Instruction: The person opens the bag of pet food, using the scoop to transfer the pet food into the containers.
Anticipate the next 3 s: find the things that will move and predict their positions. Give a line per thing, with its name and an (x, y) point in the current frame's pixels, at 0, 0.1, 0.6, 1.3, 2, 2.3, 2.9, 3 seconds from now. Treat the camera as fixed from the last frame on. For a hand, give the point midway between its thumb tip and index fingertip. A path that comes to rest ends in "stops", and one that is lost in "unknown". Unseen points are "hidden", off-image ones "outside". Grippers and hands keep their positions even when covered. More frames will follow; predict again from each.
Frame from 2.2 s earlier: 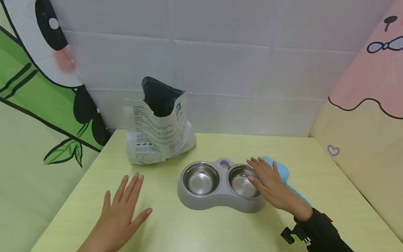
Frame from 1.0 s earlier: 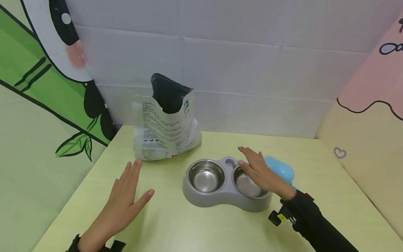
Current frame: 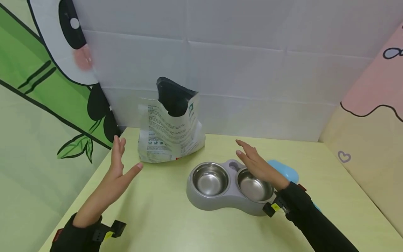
left hand: (126, 150) (126, 148) (121, 138) (119, 124) (126, 119) unknown

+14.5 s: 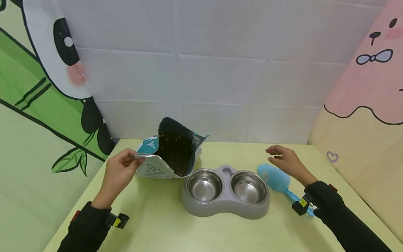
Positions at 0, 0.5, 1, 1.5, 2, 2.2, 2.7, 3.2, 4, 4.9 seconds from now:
right hand: (261, 154) (271, 159) (278, 164) (284, 169) (288, 174) (289, 176) (290, 183) (288, 190) (286, 196) (286, 198)

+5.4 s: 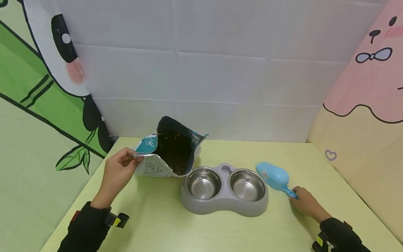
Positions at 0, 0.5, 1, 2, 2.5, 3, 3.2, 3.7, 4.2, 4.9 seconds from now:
blue plastic scoop: (278, 179) (283, 176) (286, 169) (278, 164) (273, 164) (270, 163) (269, 163) (267, 162) (263, 164) (259, 164)
right hand: (285, 195) (288, 191) (286, 184) (282, 181) (279, 180) (277, 180) (276, 179) (275, 180) (274, 181) (271, 183)

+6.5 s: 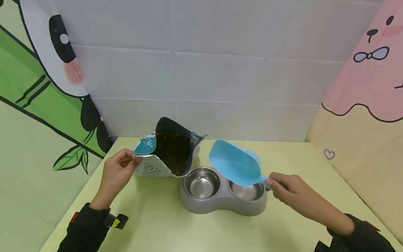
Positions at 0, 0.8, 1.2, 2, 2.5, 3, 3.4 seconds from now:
blue plastic scoop: (241, 167) (230, 165) (224, 164) (214, 159) (207, 156) (204, 155) (202, 153)
right hand: (264, 187) (253, 184) (248, 181) (236, 175) (229, 172) (222, 167) (219, 164)

